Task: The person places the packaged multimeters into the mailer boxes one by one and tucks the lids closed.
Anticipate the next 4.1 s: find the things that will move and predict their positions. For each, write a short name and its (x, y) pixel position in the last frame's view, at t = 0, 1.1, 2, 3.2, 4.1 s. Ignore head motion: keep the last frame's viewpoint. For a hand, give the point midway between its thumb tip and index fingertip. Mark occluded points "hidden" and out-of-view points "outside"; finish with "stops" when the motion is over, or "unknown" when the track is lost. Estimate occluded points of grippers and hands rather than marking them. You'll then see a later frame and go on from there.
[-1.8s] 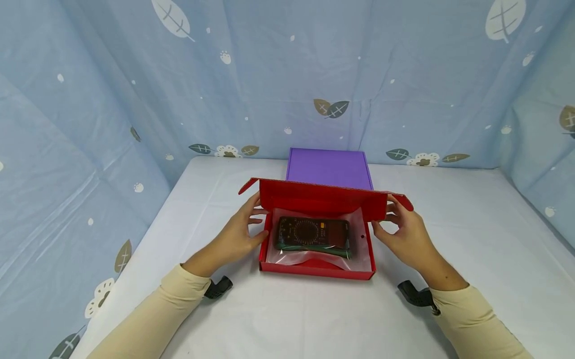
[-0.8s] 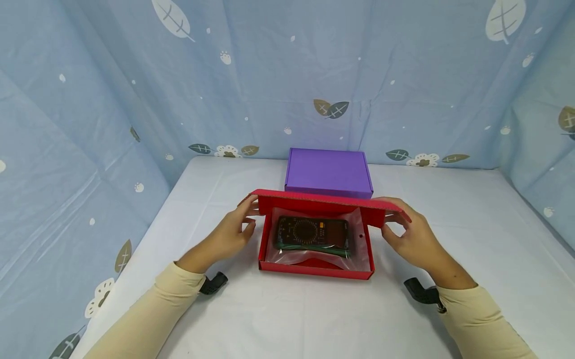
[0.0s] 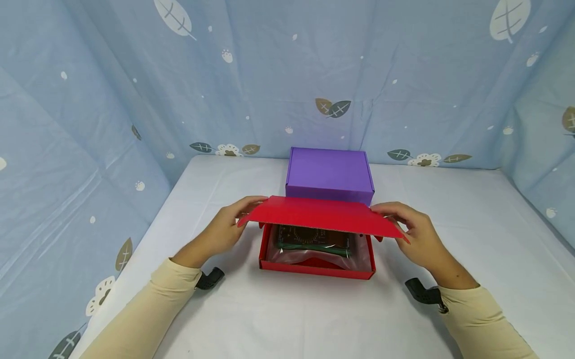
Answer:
left hand: (257, 208) (254, 213) (264, 219) (266, 229) (266, 233)
right hand: (377, 220) (377, 225) (370, 232) (365, 240) (363, 244)

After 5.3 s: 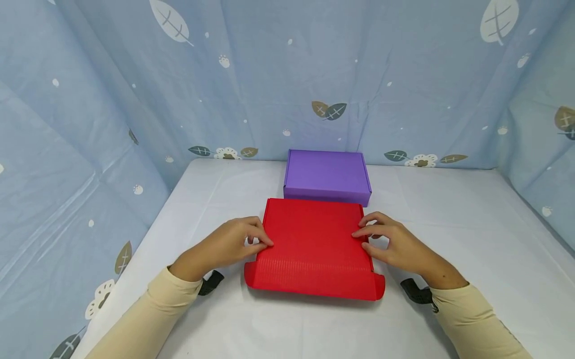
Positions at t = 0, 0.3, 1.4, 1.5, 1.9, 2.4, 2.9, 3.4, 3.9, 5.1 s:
left hand: (265, 252) (266, 256) (262, 283) stops

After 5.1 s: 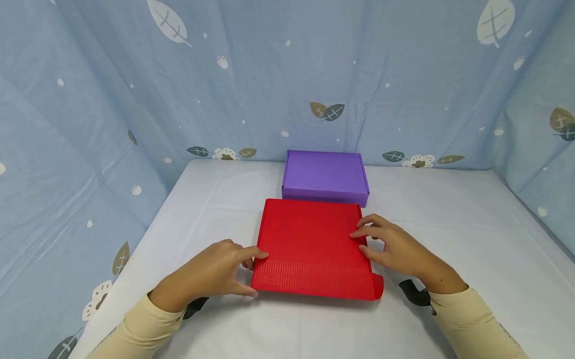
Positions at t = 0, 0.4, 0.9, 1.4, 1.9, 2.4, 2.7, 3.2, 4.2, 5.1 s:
left hand: (258, 281) (260, 277) (260, 276) (259, 277) (259, 277) (259, 277) (259, 277) (260, 277) (266, 271) (266, 269)
right hand: (356, 248) (359, 276) (364, 292) (367, 291) (367, 291) (365, 290) (365, 288) (363, 286) (354, 269) (354, 278)

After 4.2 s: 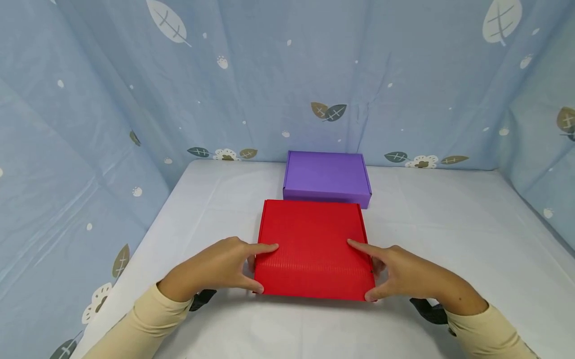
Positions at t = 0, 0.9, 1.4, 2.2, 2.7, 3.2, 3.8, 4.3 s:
red mailer box: (314, 246) (313, 246) (313, 246) (313, 246) (312, 245) (312, 244) (313, 240) (322, 233)
left hand: (267, 274) (267, 272) (266, 273) (266, 272) (267, 264) (267, 263) (269, 259) (278, 251)
right hand: (356, 272) (356, 282) (356, 281) (355, 270) (352, 269) (354, 268) (355, 264) (362, 258)

